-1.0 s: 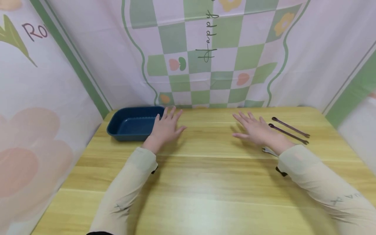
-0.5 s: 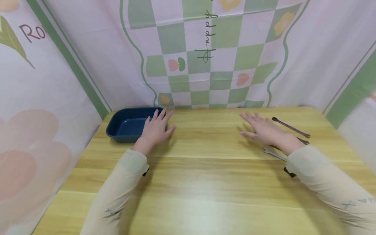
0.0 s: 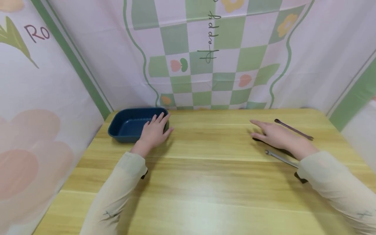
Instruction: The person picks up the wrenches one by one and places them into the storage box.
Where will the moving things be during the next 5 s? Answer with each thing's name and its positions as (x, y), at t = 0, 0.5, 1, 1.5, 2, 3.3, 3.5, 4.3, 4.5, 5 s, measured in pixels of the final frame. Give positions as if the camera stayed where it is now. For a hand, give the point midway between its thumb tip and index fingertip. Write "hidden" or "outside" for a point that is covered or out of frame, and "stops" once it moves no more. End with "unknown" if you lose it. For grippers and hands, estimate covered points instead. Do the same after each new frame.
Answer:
dark blue plastic storage box: (138, 125) (138, 125) (138, 125) (138, 125) (139, 125) (145, 127) (147, 127) (153, 127) (155, 127) (158, 128)
left hand: (179, 121) (175, 123) (174, 126) (174, 128) (174, 128) (181, 130) (183, 131) (190, 132) (191, 132) (195, 133)
right hand: (258, 127) (268, 134) (275, 140) (277, 143) stops

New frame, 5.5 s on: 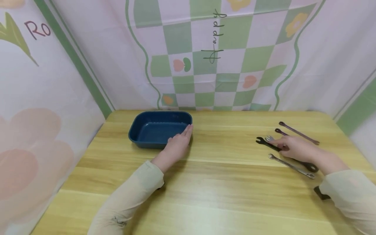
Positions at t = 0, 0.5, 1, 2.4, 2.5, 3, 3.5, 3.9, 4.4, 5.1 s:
dark blue plastic storage box: (160, 129) (165, 129) (168, 130) (180, 132) (181, 132) (185, 133) (188, 133) (190, 134) (193, 134) (196, 135)
left hand: (198, 134) (202, 133) (204, 133) (216, 136) (217, 136) (221, 137) (225, 138) (227, 138) (231, 139) (234, 139)

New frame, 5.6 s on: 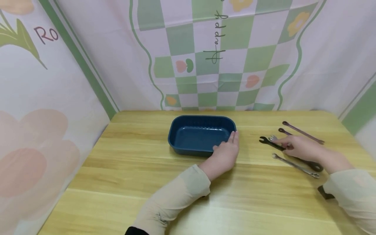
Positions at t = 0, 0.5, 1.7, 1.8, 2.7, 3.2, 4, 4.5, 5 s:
large black wrench: (290, 152) (290, 152) (288, 152) (288, 152) (285, 141) (274, 135) (249, 127) (230, 128) (212, 128)
left hand: (241, 140) (247, 142) (211, 131) (206, 131) (184, 132) (186, 135) unknown
right hand: (285, 146) (285, 146) (283, 147) (283, 147) (280, 137) (269, 133) (244, 125) (226, 125) (211, 126)

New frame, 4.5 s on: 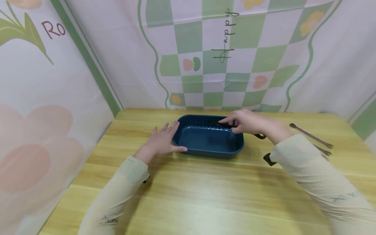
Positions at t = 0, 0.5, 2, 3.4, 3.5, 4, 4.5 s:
large black wrench: (237, 129) (219, 129) (206, 144) stops
right hand: (233, 126) (218, 127) (204, 143) (205, 147) stops

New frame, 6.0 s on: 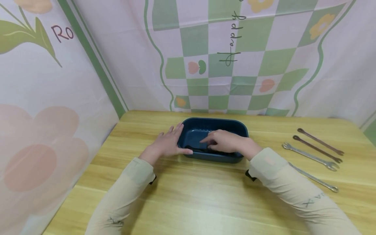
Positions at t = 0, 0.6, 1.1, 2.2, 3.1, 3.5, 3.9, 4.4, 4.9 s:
right hand: (212, 145) (215, 141) (222, 138) (241, 138) (263, 144) (271, 149) (282, 156) (294, 161) (301, 165)

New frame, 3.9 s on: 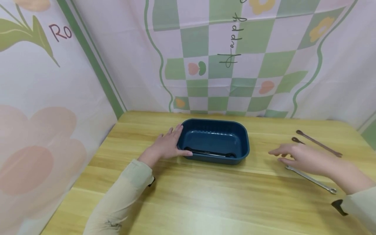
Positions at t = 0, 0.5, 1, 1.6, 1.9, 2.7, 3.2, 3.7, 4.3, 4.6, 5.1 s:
right hand: (281, 158) (294, 163) (300, 167) (304, 173) (307, 173) (312, 176) (310, 175) stops

